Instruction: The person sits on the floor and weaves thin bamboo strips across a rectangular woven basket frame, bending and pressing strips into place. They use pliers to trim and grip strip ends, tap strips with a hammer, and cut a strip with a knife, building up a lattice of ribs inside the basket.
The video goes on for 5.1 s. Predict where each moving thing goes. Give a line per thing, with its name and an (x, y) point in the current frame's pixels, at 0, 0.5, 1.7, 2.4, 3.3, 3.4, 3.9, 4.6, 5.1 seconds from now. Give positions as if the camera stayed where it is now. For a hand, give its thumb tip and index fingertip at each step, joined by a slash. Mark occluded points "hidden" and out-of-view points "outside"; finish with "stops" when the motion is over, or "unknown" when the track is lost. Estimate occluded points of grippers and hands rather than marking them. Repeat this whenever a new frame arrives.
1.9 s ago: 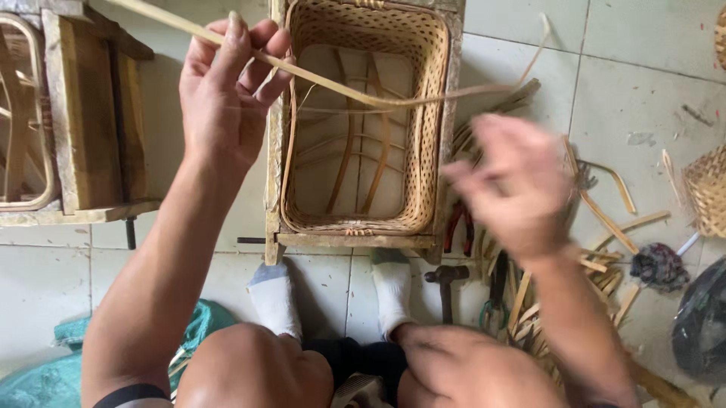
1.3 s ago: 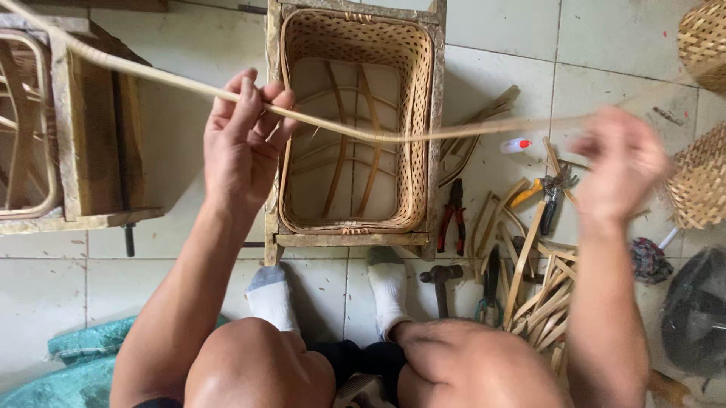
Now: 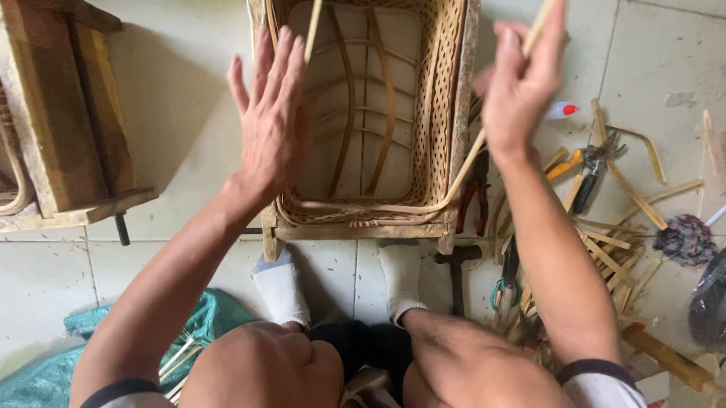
long thin bamboo strip: (352, 207) (355, 209) (369, 245) (347, 247) (370, 249) (372, 247) (364, 253) (367, 251) (372, 248)
woven basket in wooden frame: (365, 102) (365, 102) (362, 128) (357, 137) (361, 128) (361, 130) (362, 128) (362, 131) (368, 129)
left hand: (300, 99)/(294, 40) (294, 122)/(289, 60) (345, 243)/(313, 250) (423, 253)/(424, 242) outside (355, 11)/(351, 19) (374, 20)/(373, 17) outside (435, 22)/outside
right hand: (514, 33)/outside (435, 36)/(441, 2) (433, 109)/(448, 68) (432, 110)/(447, 69) (427, 121)/(453, 70) (419, 123)/(468, 68) (428, 103)/(473, 57) (435, 50)/(473, 16) (424, 23)/outside

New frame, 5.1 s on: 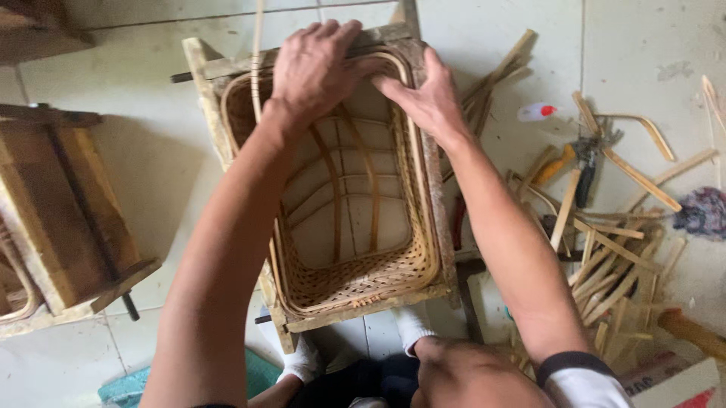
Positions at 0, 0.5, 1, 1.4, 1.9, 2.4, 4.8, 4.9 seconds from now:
woven basket in wooden frame: (338, 181) (328, 180) (328, 180) (322, 177) (324, 179) (324, 180) hidden hidden
short curved bamboo strip: hidden hidden hidden hidden (482, 126) (510, 84) (417, 180) (416, 176)
left hand: (386, 63)/(359, 23) (365, 62)/(333, 46) (338, 58)/(317, 48) (346, 61)/(316, 46) (356, 59)/(326, 31) (356, 59)/(325, 27) unknown
right hand: (372, 71)/(397, 37) (428, 151)/(449, 106) (524, 168)/(537, 167) (456, 143)/(448, 134) (449, 125)/(462, 128) (486, 85)/(494, 84) (390, 90)/(390, 63) (392, 90)/(392, 65)

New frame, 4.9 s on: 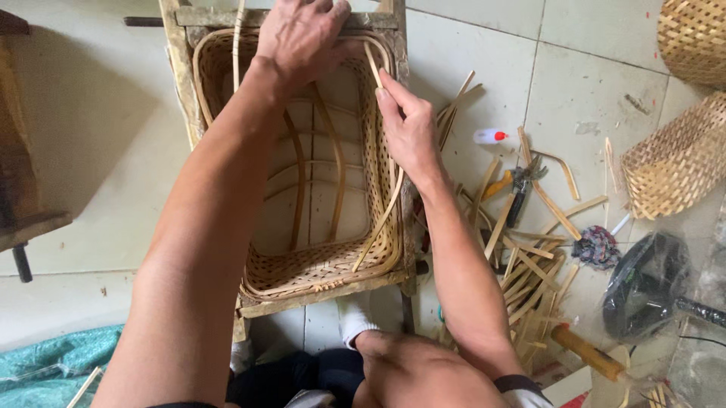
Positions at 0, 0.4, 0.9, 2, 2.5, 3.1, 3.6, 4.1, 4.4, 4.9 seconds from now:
short curved bamboo strip: (400, 164) (399, 163) (353, 162) stops
right hand: (380, 88)/(383, 66) (387, 104)/(408, 72) (263, 294)/(258, 287) (231, 13)/(250, 14) (262, 45)/(274, 52) (256, 51)/(266, 52) (232, 44)/(246, 48) (221, 163)/(237, 169) (213, 180)/(208, 173) (207, 177)/(208, 173)

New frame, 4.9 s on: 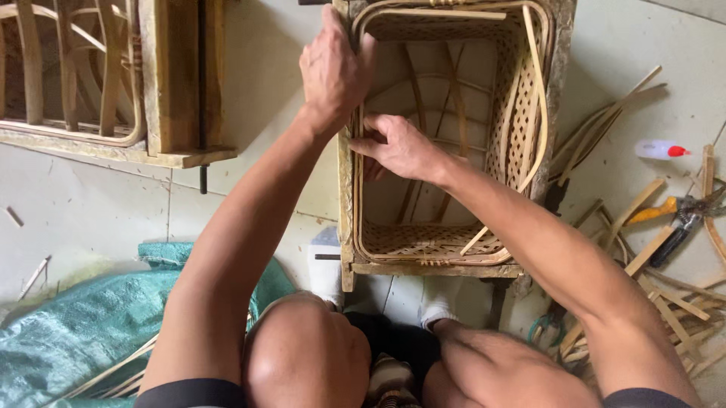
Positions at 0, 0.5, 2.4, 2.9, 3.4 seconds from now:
long thin bamboo strip: (431, 257) (435, 257) (428, 265) (415, 269) (403, 272)
woven basket in wooden frame: (447, 134) (446, 132) (437, 143) stops
left hand: (368, 32)/(338, 17) (365, 38)/(341, 25) (382, 40)/(394, 13) unknown
right hand: (345, 143)/(345, 140) (358, 248)/(378, 230) unknown

